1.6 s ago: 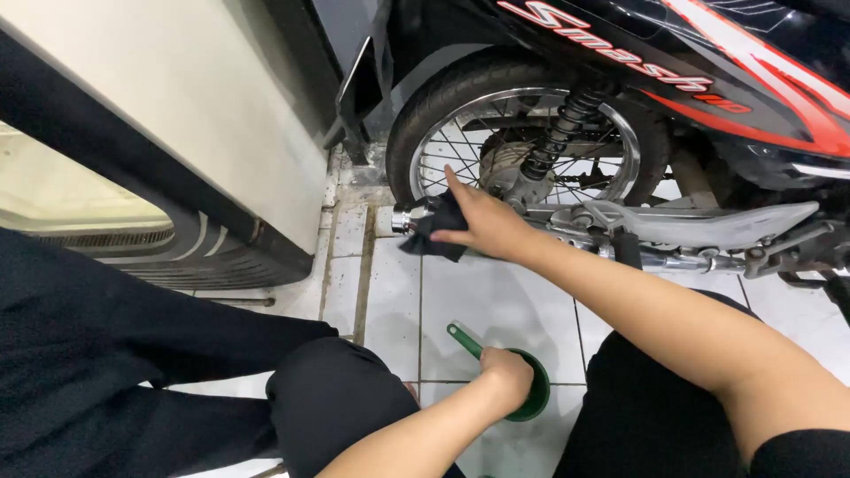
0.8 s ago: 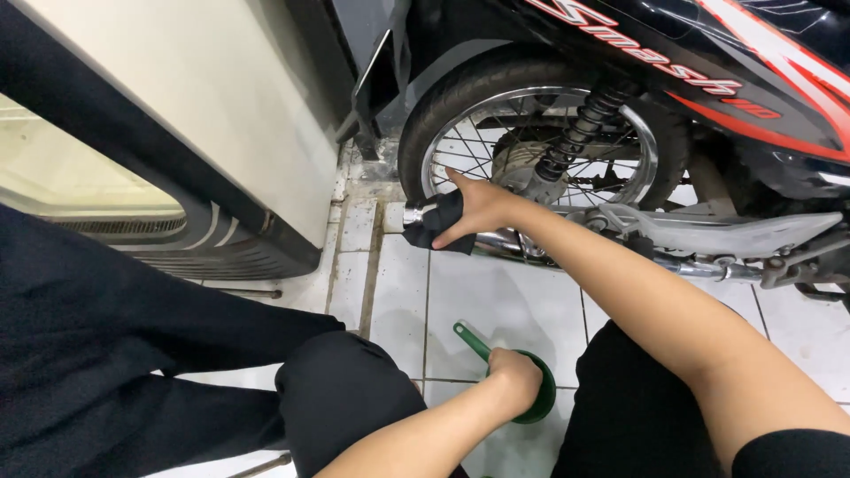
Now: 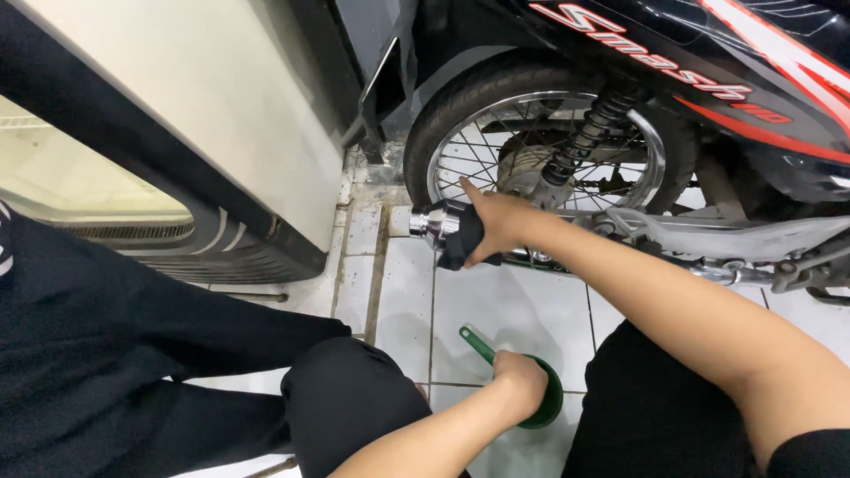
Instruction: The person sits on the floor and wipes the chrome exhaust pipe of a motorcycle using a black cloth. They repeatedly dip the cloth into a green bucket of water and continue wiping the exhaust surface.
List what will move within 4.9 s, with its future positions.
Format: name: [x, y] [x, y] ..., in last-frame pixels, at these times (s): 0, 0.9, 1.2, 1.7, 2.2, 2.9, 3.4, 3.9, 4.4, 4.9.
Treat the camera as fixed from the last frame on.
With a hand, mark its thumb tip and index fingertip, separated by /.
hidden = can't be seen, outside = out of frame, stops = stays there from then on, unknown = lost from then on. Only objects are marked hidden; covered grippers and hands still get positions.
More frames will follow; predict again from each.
black cloth: [462, 235] [477, 244] [497, 255] [497, 256] [424, 234] [441, 232] [526, 219] [541, 244] [528, 226] [543, 220]
right hand: [464, 269]/[460, 175] [470, 269]/[469, 177] [521, 228]/[472, 198] [501, 274]/[470, 192] [420, 256]/[414, 160] [434, 256]/[428, 170] [533, 212]/[516, 189] [527, 225]/[540, 219] [536, 239]/[547, 232] [549, 230]/[556, 228]

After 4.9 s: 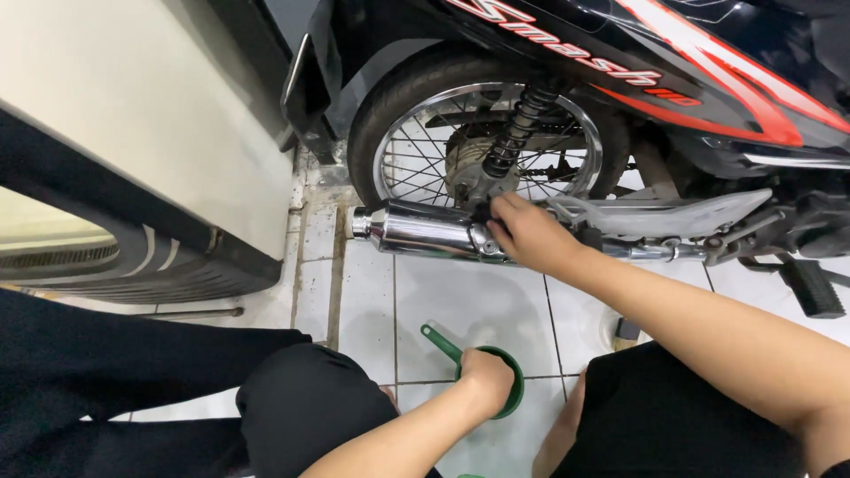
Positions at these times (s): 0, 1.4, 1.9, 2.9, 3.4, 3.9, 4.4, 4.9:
black cloth: [486, 215] [510, 278] [508, 242] [517, 260] [536, 265] [510, 242] [510, 279] [547, 275]
right hand: [493, 225]/[499, 223] [478, 251]/[486, 247] [498, 251]/[487, 234] [525, 259]/[516, 241] [544, 235]/[529, 238] [526, 254]/[524, 250] [537, 267]/[528, 267] [534, 235]/[522, 228]

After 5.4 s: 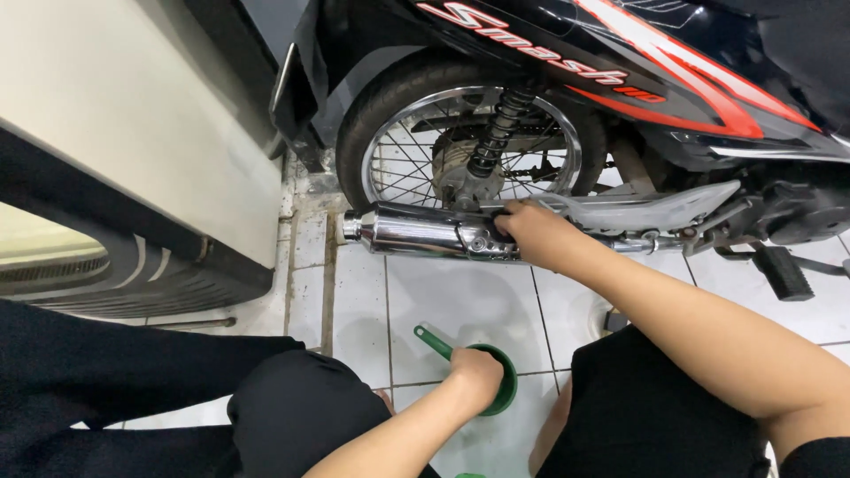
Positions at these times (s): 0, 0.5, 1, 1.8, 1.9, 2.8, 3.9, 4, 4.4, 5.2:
black cloth: [503, 218] [461, 235] [468, 240] [520, 265] [516, 268] [510, 271] [515, 270] [518, 275] [517, 270] [507, 270]
right hand: [537, 235]/[513, 240] [457, 252]/[468, 248] [470, 231]/[475, 232] [474, 224]/[483, 229] [472, 243]/[482, 245] [478, 228]/[486, 231] [473, 221]/[483, 231] [468, 242]/[477, 244] [466, 231]/[476, 234] [458, 224]/[468, 230]

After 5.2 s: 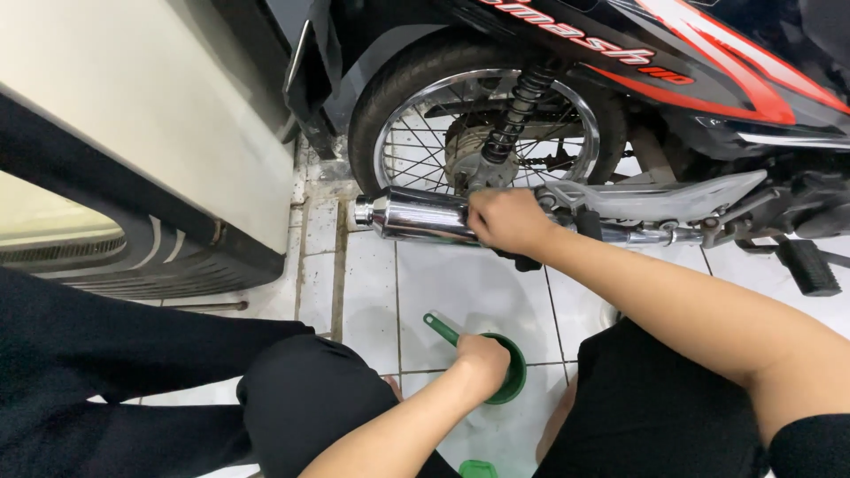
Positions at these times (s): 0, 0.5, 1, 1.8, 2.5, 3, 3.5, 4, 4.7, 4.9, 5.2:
black cloth: [521, 259] [524, 261] [508, 255] [462, 233] [436, 230] [446, 228] [443, 230] [449, 234] [435, 237] [436, 244] [439, 235]
left hand: [480, 369]/[487, 366] [487, 369]/[492, 367] [483, 367]/[488, 367] [483, 381]/[486, 386] stops
right hand: [472, 211]/[481, 218] [476, 221]/[487, 228] [444, 207]/[452, 212] [413, 177]/[414, 186] [412, 179]/[399, 178] [409, 187]/[394, 186] [411, 193]/[392, 194] [420, 187]/[398, 187] [404, 189]/[400, 183] [386, 213]/[386, 211] [403, 206]/[388, 199]

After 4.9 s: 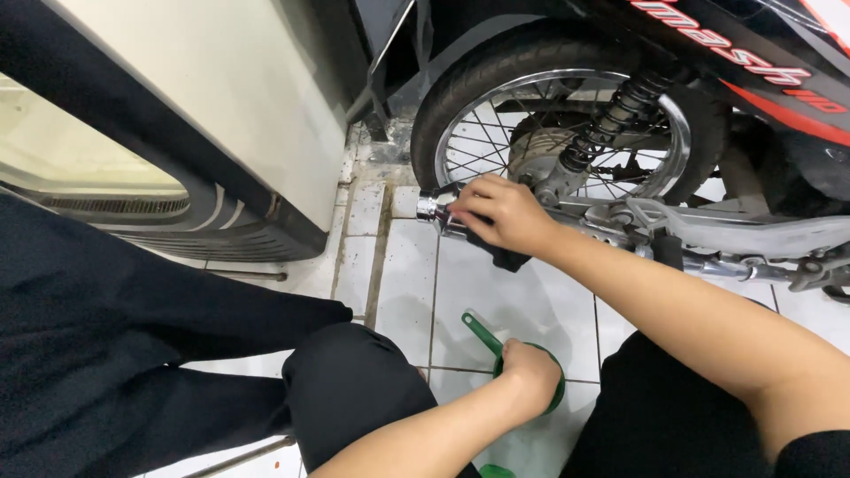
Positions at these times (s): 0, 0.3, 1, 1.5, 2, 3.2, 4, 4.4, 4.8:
black cloth: [502, 251] [505, 241] [514, 241] [508, 235] [517, 232] [500, 256] [499, 248] [496, 233] [506, 237]
right hand: [453, 212]/[453, 209] [470, 206]/[455, 197] [472, 207]/[462, 203] [471, 177]/[467, 179] [477, 192]/[473, 189] [462, 234]/[468, 238] [458, 211]/[448, 211] [471, 187]/[459, 182] [485, 196]/[483, 187]

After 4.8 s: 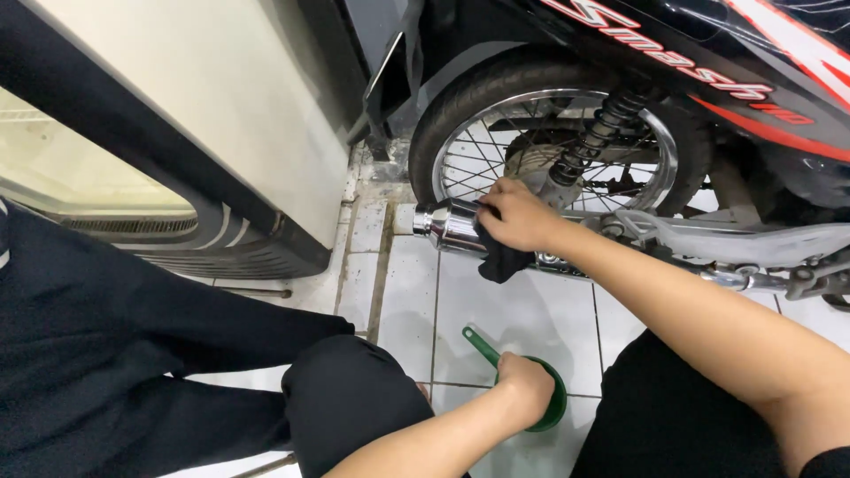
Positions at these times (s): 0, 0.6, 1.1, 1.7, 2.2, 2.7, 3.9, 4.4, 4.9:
black cloth: [501, 251] [506, 247] [496, 248] [469, 236] [473, 213] [483, 234] [482, 212] [492, 222] [469, 216]
right hand: [479, 211]/[478, 203] [493, 208]/[476, 206] [485, 199]/[478, 193] [481, 233]/[476, 218] [494, 216]/[487, 206] [505, 229]/[489, 221] [477, 203]/[487, 213] [476, 222]/[486, 225] [462, 219]/[470, 218]

